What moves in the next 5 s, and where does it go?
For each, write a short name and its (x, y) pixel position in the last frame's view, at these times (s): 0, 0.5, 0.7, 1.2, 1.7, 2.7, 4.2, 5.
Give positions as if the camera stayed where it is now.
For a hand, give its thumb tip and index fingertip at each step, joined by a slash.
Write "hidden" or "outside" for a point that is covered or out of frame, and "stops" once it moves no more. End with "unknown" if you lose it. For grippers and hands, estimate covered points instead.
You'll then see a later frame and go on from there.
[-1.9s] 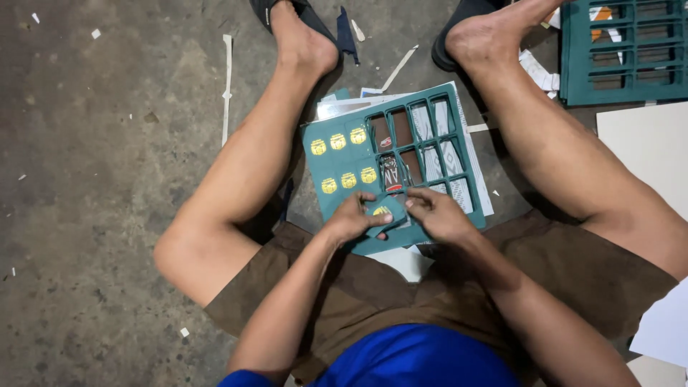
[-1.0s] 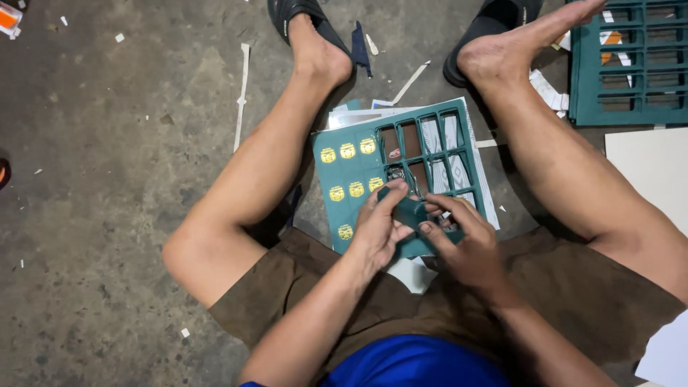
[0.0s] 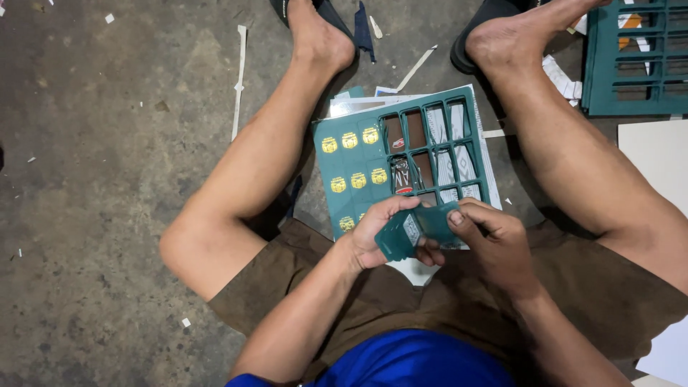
stack of green cards with yellow logo and QR code: (415, 229) (418, 225) (416, 224) (414, 211) (408, 205) (385, 206) (416, 219) (430, 204)
left hand: (412, 198)/(439, 216) (416, 194)/(438, 207) (417, 189)/(442, 206) (399, 179)/(417, 189) (380, 177)/(402, 185) (379, 173)/(399, 185) (409, 181)/(418, 184) (404, 181)/(421, 199)
right hand: (452, 218)/(447, 226) (447, 217)/(444, 219) (428, 231)/(434, 197) (415, 248)/(424, 221) (416, 239)/(416, 225) (471, 228)/(476, 222) (436, 235)/(436, 212) (459, 203)/(448, 198)

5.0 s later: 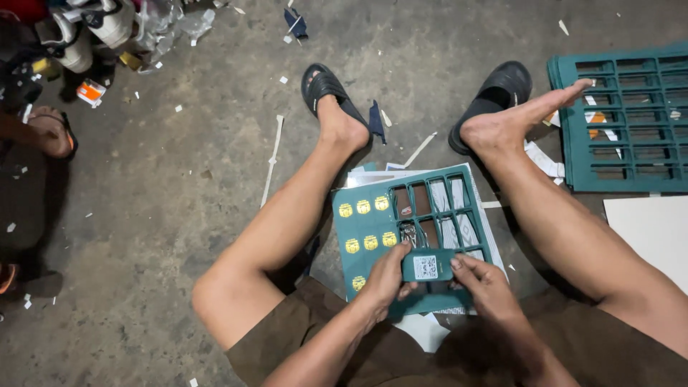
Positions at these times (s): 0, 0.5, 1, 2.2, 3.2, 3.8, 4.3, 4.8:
stack of green cards with yellow logo and QR code: (429, 266) (425, 272) (425, 289) (419, 296) (416, 292) (406, 268) (415, 155) (416, 160)
left hand: (405, 243)/(421, 260) (405, 250)/(413, 263) (406, 258)/(415, 267) (410, 261)/(409, 267) (416, 275)/(419, 267) (401, 257)/(401, 241) (368, 255)/(362, 241) (344, 240)/(338, 230)
right hand: (455, 266)/(446, 263) (448, 276)/(440, 274) (449, 283)/(436, 283) (435, 303)/(430, 295) (416, 312)/(427, 300) (417, 285)/(431, 276) (402, 166)/(416, 157) (418, 165)/(424, 153)

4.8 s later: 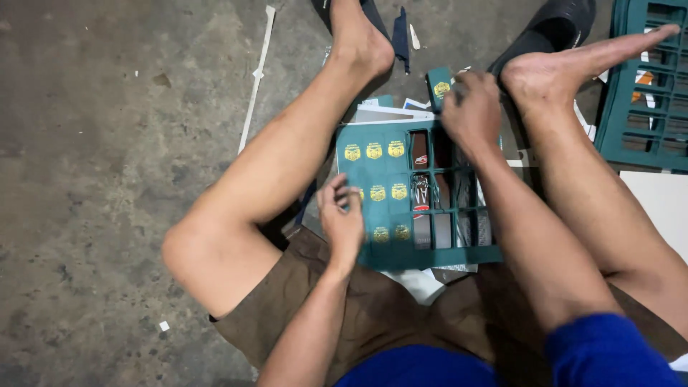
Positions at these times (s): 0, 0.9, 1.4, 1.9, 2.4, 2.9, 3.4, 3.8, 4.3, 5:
stack of green die-cut sheets with yellow logos: (420, 192) (433, 184) (431, 187) (427, 192) stops
left hand: (354, 188)/(345, 175) (358, 177)/(346, 173) (369, 160)/(356, 142) (362, 189)/(341, 177) (382, 257)/(384, 257) (380, 262)/(386, 262) (380, 146)/(380, 126) (380, 152)/(383, 127) stops
right hand: (451, 98)/(461, 83) (510, 208)/(520, 191) (467, 176)/(481, 148) (417, 155)/(418, 123) (408, 144)/(397, 125) (410, 143)/(399, 116) (410, 161)/(426, 133) (409, 154)/(423, 143) (409, 144)/(415, 145) (410, 141)/(416, 150)

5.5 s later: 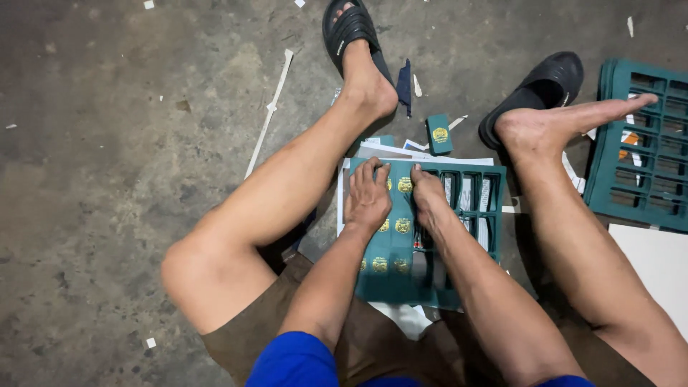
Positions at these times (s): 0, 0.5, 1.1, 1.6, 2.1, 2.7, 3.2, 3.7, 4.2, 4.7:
stack of green cards with yellow logo and QR code: (404, 185) (406, 185) (408, 187) (409, 180) (401, 185) (422, 191) (444, 236) (438, 255) (439, 269) (446, 274)
left hand: (383, 184)/(387, 165) (383, 181)/(387, 163) (384, 176)/(388, 162) (420, 186)/(401, 179) (405, 181)/(401, 183) (423, 206)/(417, 200) (427, 214)/(433, 221) (434, 227)/(430, 226) (421, 235)/(434, 259) (427, 242)/(437, 266)
right hand: (415, 164)/(403, 171) (416, 163)/(399, 170) (420, 163)/(402, 169) (421, 161)/(404, 169) (425, 162)/(409, 170) (434, 195)/(443, 173) (460, 242)/(466, 227) (451, 269)/(450, 248) (465, 268)/(452, 267) (476, 271)/(457, 272)

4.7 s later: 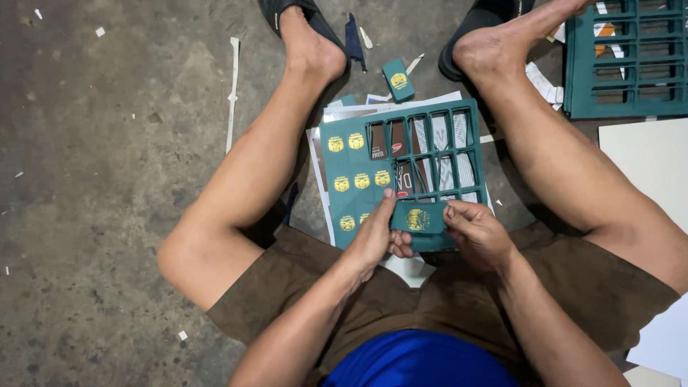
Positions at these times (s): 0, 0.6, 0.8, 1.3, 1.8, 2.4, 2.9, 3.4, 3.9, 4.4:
stack of green cards with yellow logo and QR code: (419, 218) (417, 223) (417, 227) (416, 236) (417, 232) (408, 228) (410, 229) (414, 238) (409, 246) (408, 245)
left hand: (387, 192)/(410, 213) (390, 194)/(411, 212) (393, 202)/(409, 215) (394, 210)/(413, 224) (408, 237)/(406, 217) (386, 202)/(395, 211) (386, 207)/(399, 215) (391, 217)/(403, 227) (392, 221)/(409, 230) (392, 221)/(409, 230)
right hand: (449, 210)/(431, 215) (445, 214)/(426, 216) (445, 214)/(429, 218) (447, 222)/(430, 231) (436, 231)/(416, 225) (420, 232)/(412, 216) (432, 230)/(421, 225) (445, 232)/(430, 231) stops

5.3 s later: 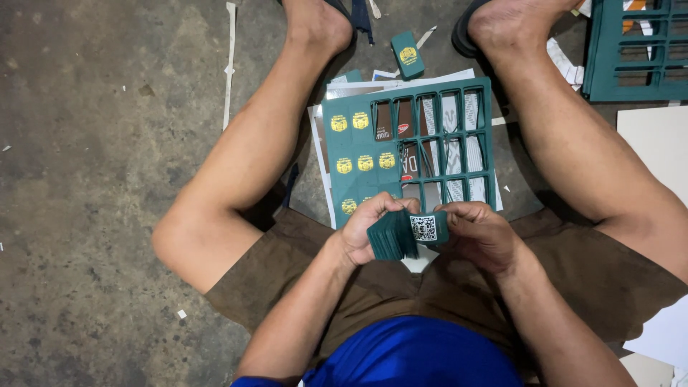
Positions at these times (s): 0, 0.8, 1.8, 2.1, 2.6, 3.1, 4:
stack of green cards with yellow logo and QR code: (410, 231) (400, 226) (417, 49) stops
left hand: (398, 202)/(409, 216) (407, 205)/(405, 203) (346, 172)/(338, 154) (347, 172)/(341, 155) (343, 162)/(343, 156) (366, 144)/(368, 135) (365, 142)/(366, 131)
right hand: (452, 218)/(435, 218) (411, 236)/(415, 229) (406, 67)/(424, 54) (406, 68)/(425, 49) (425, 105)/(434, 85) (393, 169)/(409, 152) (401, 146)/(407, 149)

